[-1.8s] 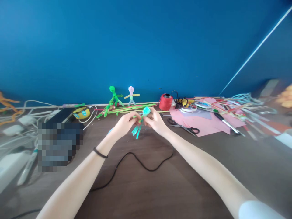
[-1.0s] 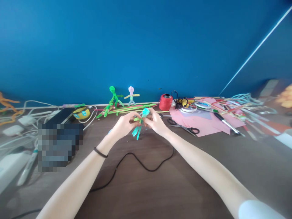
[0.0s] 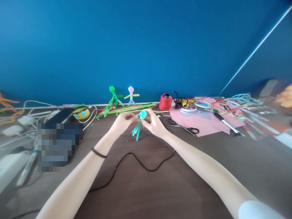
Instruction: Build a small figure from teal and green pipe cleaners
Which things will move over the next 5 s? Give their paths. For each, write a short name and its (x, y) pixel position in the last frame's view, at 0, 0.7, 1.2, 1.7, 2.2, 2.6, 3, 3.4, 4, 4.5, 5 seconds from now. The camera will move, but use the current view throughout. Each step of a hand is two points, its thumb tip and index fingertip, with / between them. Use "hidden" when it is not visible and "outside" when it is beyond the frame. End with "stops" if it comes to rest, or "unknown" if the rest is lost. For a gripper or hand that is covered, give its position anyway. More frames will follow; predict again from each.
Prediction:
left hand: (140, 117)/(136, 121) (138, 117)/(137, 119) (138, 119)/(138, 118) (138, 119)/(139, 120) (136, 120)/(138, 119) (136, 119)/(136, 120) (137, 122)/(138, 121) (137, 121)/(134, 123) (137, 122)/(138, 123) (140, 124)/(136, 126) (139, 122)/(135, 125)
right hand: (141, 121)/(142, 116) (140, 121)/(142, 116) (142, 120)/(144, 114) (141, 120)/(143, 115) (140, 121)/(142, 117) (140, 121)/(143, 121) (140, 120)/(144, 123) (140, 121)/(145, 124) (140, 123)/(142, 122) stops

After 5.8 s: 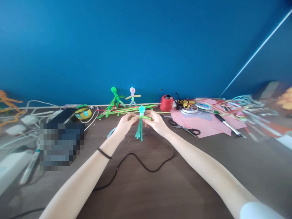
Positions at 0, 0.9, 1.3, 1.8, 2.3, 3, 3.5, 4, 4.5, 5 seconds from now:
teal and green pipe cleaner figure: (141, 120) (140, 122) (138, 123) (138, 123) (139, 122) (138, 123) (133, 124) (131, 126) (130, 127) (130, 125)
black hot glue gun: hidden (159, 121) (159, 121) (159, 121) (159, 121) (159, 121) (159, 121) (154, 118) (160, 119) (165, 118)
left hand: (140, 116)/(137, 119) (142, 120)/(141, 121) (142, 122)/(140, 124) (139, 118)/(138, 121) (142, 122)/(141, 122) (144, 121)/(144, 124) (135, 121)/(134, 124) (133, 124)/(133, 127) (133, 126)/(133, 128) (134, 123)/(132, 125)
right hand: (142, 120)/(143, 114) (142, 119)/(139, 117) (141, 121)/(138, 118) (141, 121)/(139, 118) (143, 119)/(140, 119) (141, 122)/(141, 120) (141, 126)/(139, 127) (156, 122)/(154, 116) (169, 129)/(165, 122) (174, 128)/(171, 121)

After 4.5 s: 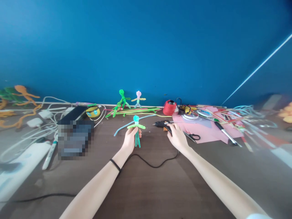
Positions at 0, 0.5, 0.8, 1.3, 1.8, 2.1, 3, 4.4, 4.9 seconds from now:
teal and green pipe cleaner figure: (136, 128) (136, 126) (136, 125) (136, 124) (134, 124) (133, 124) (134, 124) (135, 123) (142, 124)
black hot glue gun: (164, 125) (169, 125) (172, 124) stops
light yellow-green pipe cleaner: (160, 116) (160, 116) (160, 116) (160, 116) (158, 115) (147, 104) (150, 130) (152, 126) (154, 124)
right hand: (170, 132)/(167, 125) (175, 132)/(173, 125) (166, 118)/(162, 117) (141, 113)/(140, 115) (144, 110)/(142, 110) (148, 104)/(145, 105) (147, 129)/(146, 132) (149, 126)/(149, 128) (152, 124)/(152, 127)

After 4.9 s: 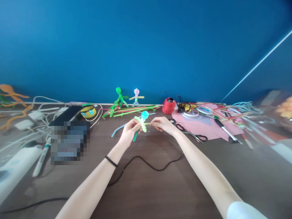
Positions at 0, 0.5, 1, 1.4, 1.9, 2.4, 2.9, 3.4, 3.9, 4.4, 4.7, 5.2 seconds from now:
teal and green pipe cleaner figure: (140, 123) (141, 123) (149, 133) (148, 139) (144, 129) (134, 120) (144, 126) (147, 136) (145, 137) (141, 126) (137, 122) (136, 121)
light yellow-green pipe cleaner: (153, 123) (153, 128) (153, 127) (151, 127) (150, 128) (147, 129) (157, 130) (165, 132) (173, 133) (169, 133) (171, 136) (148, 127)
left hand: (141, 123)/(139, 127) (141, 123)/(141, 126) (147, 133)/(148, 138) (146, 137)/(147, 142) (142, 130)/(142, 134) (136, 119)/(135, 121) (145, 128)/(142, 131) (147, 137)/(145, 140) (142, 136)/(142, 141) (138, 131)/(139, 133) (139, 124)/(138, 127) (138, 120)/(137, 121)
right hand: (151, 124)/(151, 126) (151, 128)/(151, 130) (151, 125)/(151, 128) (149, 125)/(150, 127) (145, 126)/(147, 129) (142, 129)/(144, 131) (148, 127)/(151, 129) (148, 129)/(149, 130) (143, 130)/(145, 133) (141, 132)/(140, 134) (142, 128)/(145, 129) (143, 128)/(146, 129)

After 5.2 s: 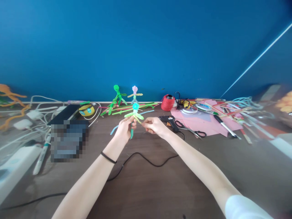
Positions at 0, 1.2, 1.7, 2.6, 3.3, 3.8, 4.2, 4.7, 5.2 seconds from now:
teal and green pipe cleaner figure: (134, 118) (147, 136) (143, 130) (136, 121) (132, 119) (135, 119) (132, 119) (133, 119) (135, 119)
light yellow-green pipe cleaner: (145, 124) (174, 124) (170, 127) (179, 137) (144, 122) (143, 121) (142, 121) (143, 120) (145, 122)
left hand: (136, 117)/(135, 118) (148, 138)/(146, 139) (141, 136)/(144, 141) (136, 122)/(137, 120) (135, 117)/(134, 117) (136, 120)/(137, 117) (133, 119)/(134, 118) (136, 118)/(135, 117) (137, 117)/(137, 118)
right hand: (141, 125)/(144, 126) (145, 126)/(146, 128) (140, 132)/(142, 134) (145, 124)/(144, 123) (145, 122)/(148, 126) stops

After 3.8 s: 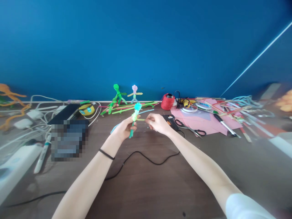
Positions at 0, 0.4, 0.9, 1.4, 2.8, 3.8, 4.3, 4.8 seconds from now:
teal and green pipe cleaner figure: (135, 118) (132, 118) (133, 118) (135, 118) (137, 121) (135, 119) (137, 119) (143, 126)
light yellow-green pipe cleaner: (143, 120) (142, 120) (143, 119) (145, 121) (144, 125) (143, 127) (144, 123) (146, 126)
left hand: (136, 119)/(137, 116) (133, 118)/(134, 117) (135, 117)/(135, 116) (137, 116)/(137, 117) (138, 123)/(136, 120) (138, 119)/(136, 119) (139, 119)/(139, 119) (145, 128)/(144, 127)
right hand: (146, 120)/(148, 123) (144, 120)/(147, 123) (144, 118)/(147, 122) (144, 120)/(147, 123) (146, 126)/(146, 126) (145, 129)/(146, 129) (147, 125)/(148, 126) (144, 129)/(148, 130)

